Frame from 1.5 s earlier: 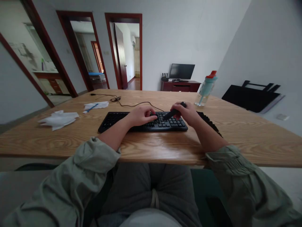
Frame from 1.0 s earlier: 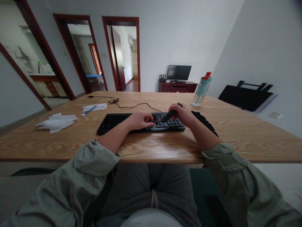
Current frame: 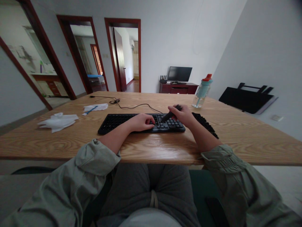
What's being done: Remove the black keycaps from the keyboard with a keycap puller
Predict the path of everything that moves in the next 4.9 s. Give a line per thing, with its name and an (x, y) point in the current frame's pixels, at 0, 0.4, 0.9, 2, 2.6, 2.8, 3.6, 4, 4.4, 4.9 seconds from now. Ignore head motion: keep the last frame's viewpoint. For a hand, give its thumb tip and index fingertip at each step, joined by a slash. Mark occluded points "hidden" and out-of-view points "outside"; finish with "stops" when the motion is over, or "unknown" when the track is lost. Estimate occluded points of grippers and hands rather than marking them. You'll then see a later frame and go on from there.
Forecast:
right hand: (168, 107)/(171, 115) (169, 107)/(169, 113) (169, 106)/(167, 113) (171, 111)/(172, 114) (170, 105)/(166, 112) (173, 101)/(166, 110) (168, 113)/(171, 115) (168, 115)/(171, 116) (169, 116)/(172, 117) (170, 120)/(174, 121)

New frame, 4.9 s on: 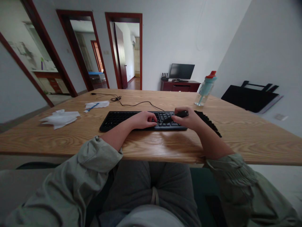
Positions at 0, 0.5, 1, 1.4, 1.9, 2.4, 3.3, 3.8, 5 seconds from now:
black keycap puller: (176, 117) (178, 120) (178, 119) (178, 119) (178, 119) (177, 116) (178, 118) (174, 114) (169, 114)
left hand: (156, 125)/(156, 124) (157, 125)/(157, 123) (159, 121)/(160, 121) (158, 122)/(156, 121) (156, 126)/(157, 126) (158, 125)/(158, 127) (160, 126)/(158, 129) (163, 127)/(159, 127) (166, 127)/(160, 126)
right hand: (173, 118)/(177, 119) (174, 121)/(179, 123) (175, 121)/(180, 123) (170, 121)/(174, 122) (170, 121)/(170, 121) (169, 117)/(170, 118) (170, 124)/(169, 120) (179, 106)/(178, 107) (171, 97)/(172, 107)

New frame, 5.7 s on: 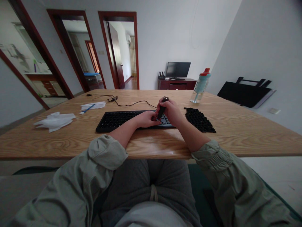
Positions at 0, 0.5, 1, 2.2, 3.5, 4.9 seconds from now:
left hand: (161, 124)/(157, 123) (156, 126)/(157, 125) (155, 125)/(156, 123) (155, 125)/(154, 123) (152, 123)/(153, 124) (156, 128)/(155, 126)
right hand: (161, 105)/(160, 104) (162, 109)/(162, 112) (161, 109)/(162, 109) (158, 113)/(158, 112) (154, 121)/(157, 120) (155, 120)/(158, 119)

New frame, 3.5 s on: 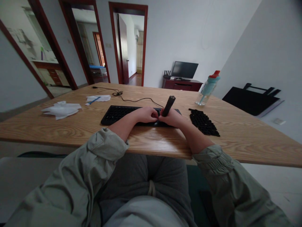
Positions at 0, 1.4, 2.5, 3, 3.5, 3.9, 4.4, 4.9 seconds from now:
black keycap puller: (167, 108) (169, 108) (180, 103) (172, 106) (166, 108) stops
black keycap: hidden hidden hidden (153, 107) (161, 106) stops
left hand: (156, 121)/(157, 122) (159, 126)/(159, 124) (160, 117)/(160, 116) (160, 110)/(160, 109) (161, 107)/(161, 107) (162, 106)/(159, 111) stops
right hand: (159, 119)/(161, 118) (159, 118)/(162, 117) (165, 107)/(166, 111) (167, 108)/(163, 104) (162, 110)/(158, 106) (163, 109)/(160, 107) (162, 111)/(161, 110) (162, 111)/(161, 111)

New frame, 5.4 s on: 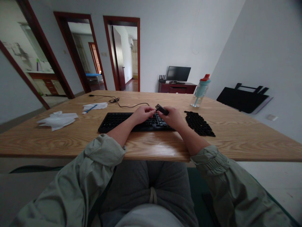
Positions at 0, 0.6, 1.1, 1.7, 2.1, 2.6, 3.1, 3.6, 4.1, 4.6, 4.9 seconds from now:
black keycap puller: (163, 110) (187, 99) (222, 117) (185, 99) (174, 106) (169, 110) (170, 111) (172, 109) (172, 110) (176, 112) (179, 114)
black keycap: (156, 112) hidden hidden (218, 122) stops
left hand: (157, 112)/(156, 114) (155, 114)/(156, 114) (155, 116)/(155, 116) (154, 115)/(154, 116) (155, 116)/(155, 117) stops
right hand: (159, 114)/(159, 115) (184, 104)/(184, 103) (217, 124)/(223, 123) (176, 98)/(175, 100) (168, 101)/(169, 108) (164, 107)/(165, 111) (164, 107)/(166, 112) (167, 102)/(167, 113) (166, 105)/(168, 115) (168, 110)/(171, 118) (169, 113)/(172, 119)

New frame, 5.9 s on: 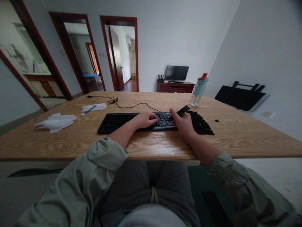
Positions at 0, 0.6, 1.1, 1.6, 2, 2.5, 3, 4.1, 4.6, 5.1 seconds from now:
black keycap puller: (179, 113) (179, 113) (180, 112) (180, 115) (179, 115) (185, 116) (183, 116) (178, 113) stops
right hand: (170, 110)/(171, 117) (171, 110)/(173, 117) (172, 112)/(171, 113) (171, 118)/(169, 115) (172, 118)/(169, 115) (176, 115)/(177, 117) (175, 115)/(175, 118) (170, 113)/(173, 114) (172, 110)/(175, 112) (172, 111)/(172, 114)

